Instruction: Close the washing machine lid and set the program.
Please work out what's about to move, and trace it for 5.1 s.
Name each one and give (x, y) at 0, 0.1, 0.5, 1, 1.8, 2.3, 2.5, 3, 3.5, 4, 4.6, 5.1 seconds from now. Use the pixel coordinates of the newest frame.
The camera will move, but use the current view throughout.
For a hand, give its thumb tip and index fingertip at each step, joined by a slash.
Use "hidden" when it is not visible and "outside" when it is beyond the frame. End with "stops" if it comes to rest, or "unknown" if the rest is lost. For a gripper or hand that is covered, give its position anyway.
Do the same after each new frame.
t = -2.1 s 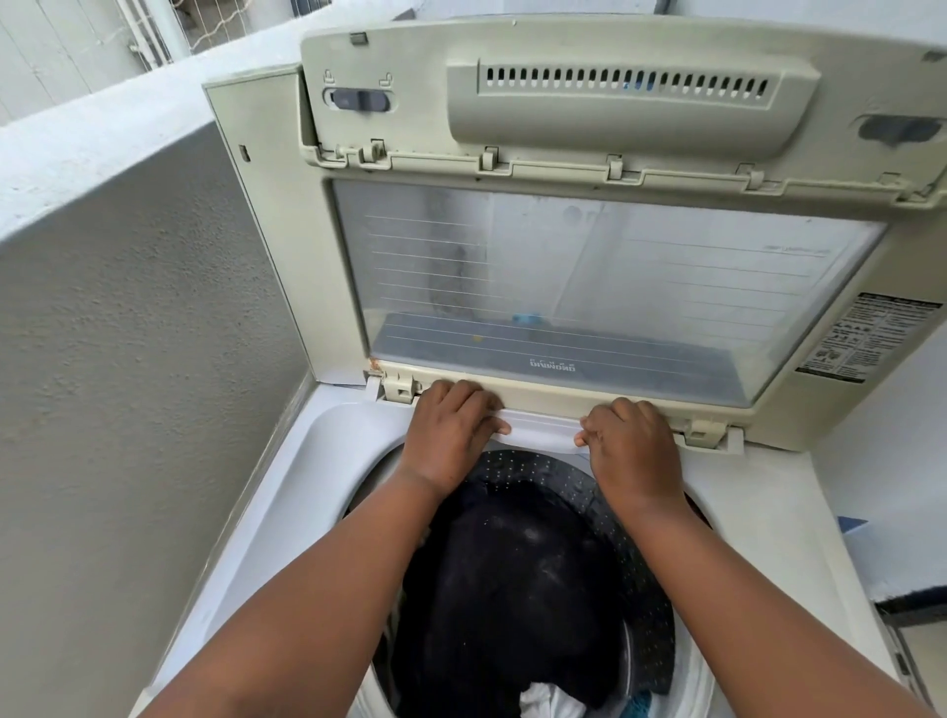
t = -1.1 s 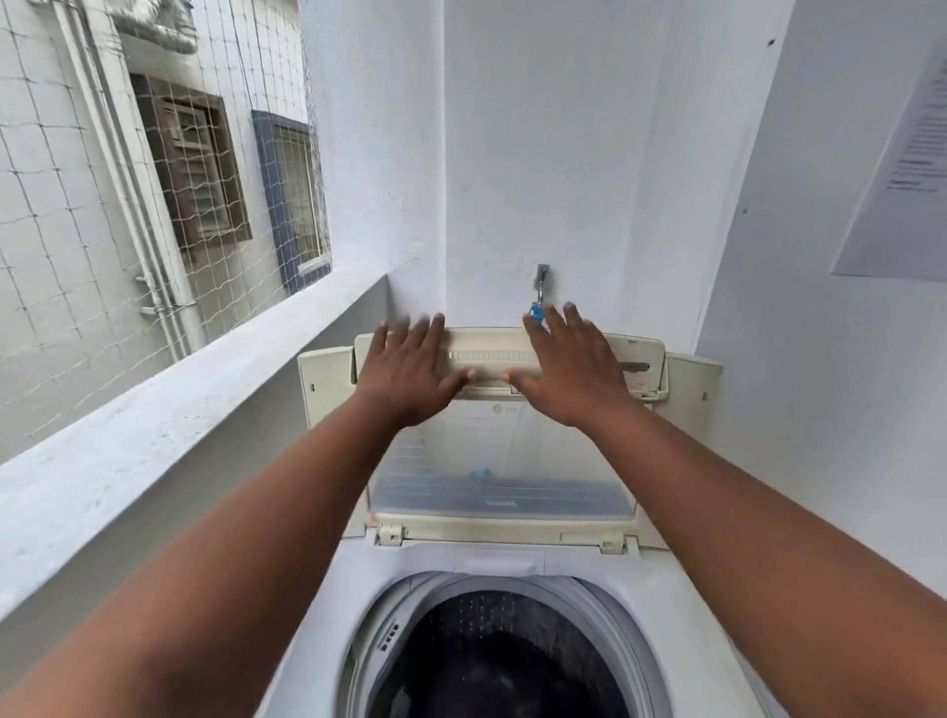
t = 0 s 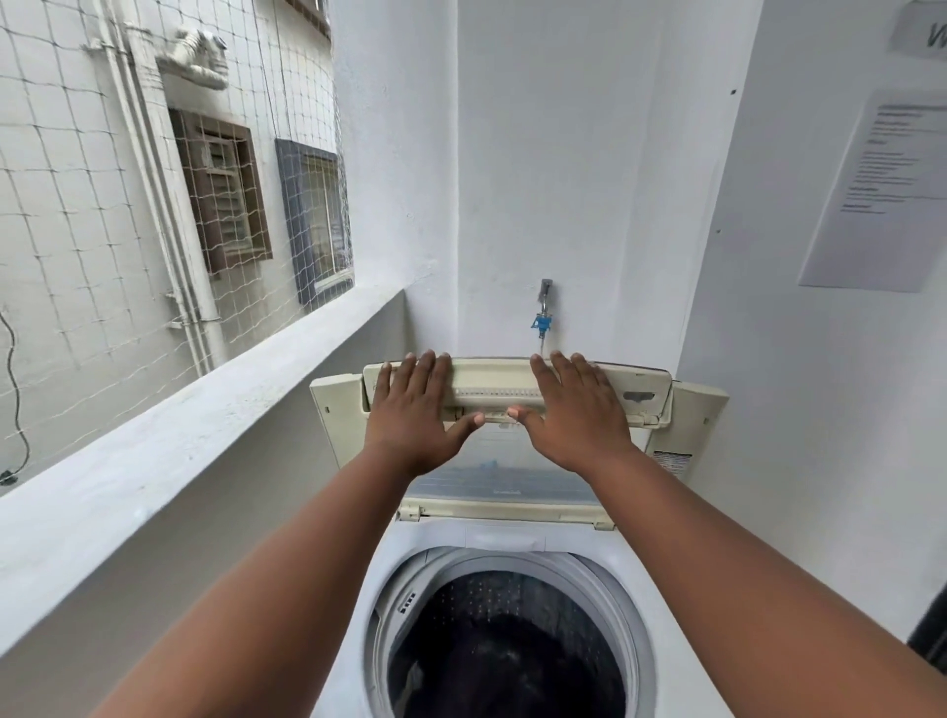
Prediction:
washing machine lid with glass window: (511, 440) (513, 448) (507, 522) (510, 587) (510, 607) stops
left hand: (482, 411)/(442, 354) (480, 427)/(439, 364) (450, 536)/(432, 487) outside/(447, 669) outside outside outside outside outside/(432, 711) outside/(432, 703) stops
right hand: (513, 400)/(538, 349) (522, 409)/(537, 362) (562, 554)/(542, 505) outside outside outside outside outside outside outside outside outside

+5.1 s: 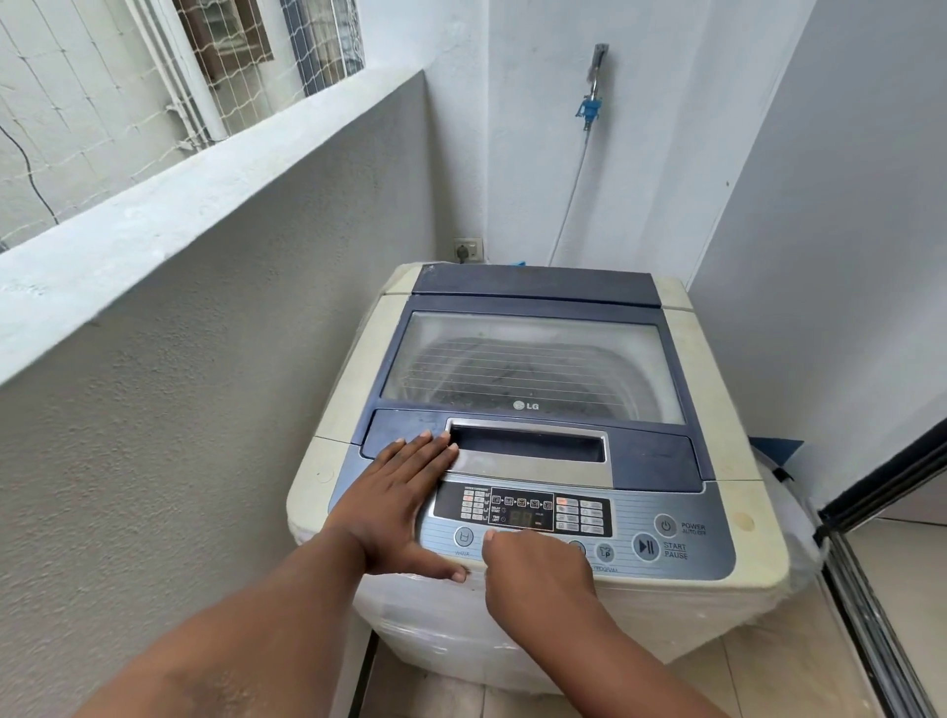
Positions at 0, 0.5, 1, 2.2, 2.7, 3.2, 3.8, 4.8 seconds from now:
right hand: (502, 562)/(490, 541) (495, 667)/(497, 553) (629, 611)/(653, 519) (630, 579)/(622, 573) (651, 494)/(660, 471) (598, 558)/(649, 474) (598, 560)/(651, 468) (593, 570)/(647, 472)

